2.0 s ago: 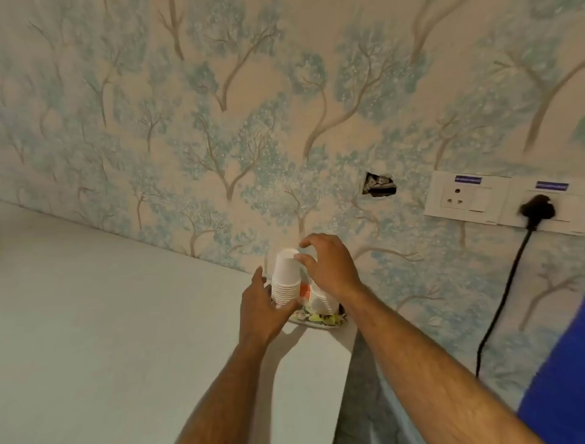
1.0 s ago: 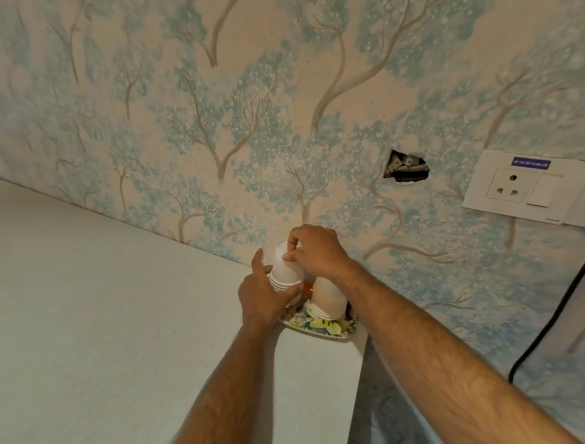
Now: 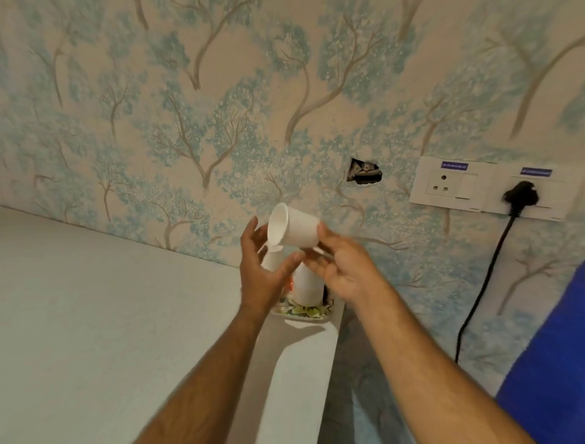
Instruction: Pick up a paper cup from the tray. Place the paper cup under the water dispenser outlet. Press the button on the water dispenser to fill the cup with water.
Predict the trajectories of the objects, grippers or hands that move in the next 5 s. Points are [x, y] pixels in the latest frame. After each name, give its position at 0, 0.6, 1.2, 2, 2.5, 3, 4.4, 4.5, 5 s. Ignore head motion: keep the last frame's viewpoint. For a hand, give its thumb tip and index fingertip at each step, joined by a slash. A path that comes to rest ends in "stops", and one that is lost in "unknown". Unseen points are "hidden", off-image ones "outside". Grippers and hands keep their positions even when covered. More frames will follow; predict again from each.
white paper cup: [293, 228] [357, 319] outside outside outside outside outside stops
left hand: [304, 251]/[258, 221] [391, 332]/[351, 280] outside outside outside outside stops
right hand: [315, 228]/[310, 232] [349, 357]/[372, 302] outside outside outside outside outside outside outside

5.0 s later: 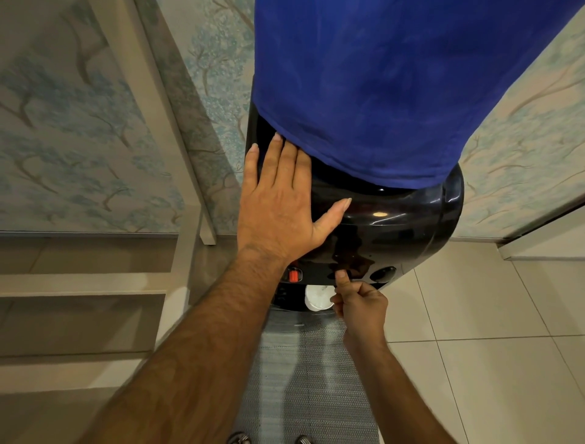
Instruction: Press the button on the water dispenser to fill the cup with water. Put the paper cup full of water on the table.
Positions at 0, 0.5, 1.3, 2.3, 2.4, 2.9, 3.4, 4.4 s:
right hand: [337, 271]/[339, 293] [338, 271]/[340, 293] [338, 272]/[338, 292] [338, 272]/[340, 293] [338, 272]/[340, 294] [339, 272]/[341, 294] [325, 312]/[348, 303] [302, 312]/[333, 293]

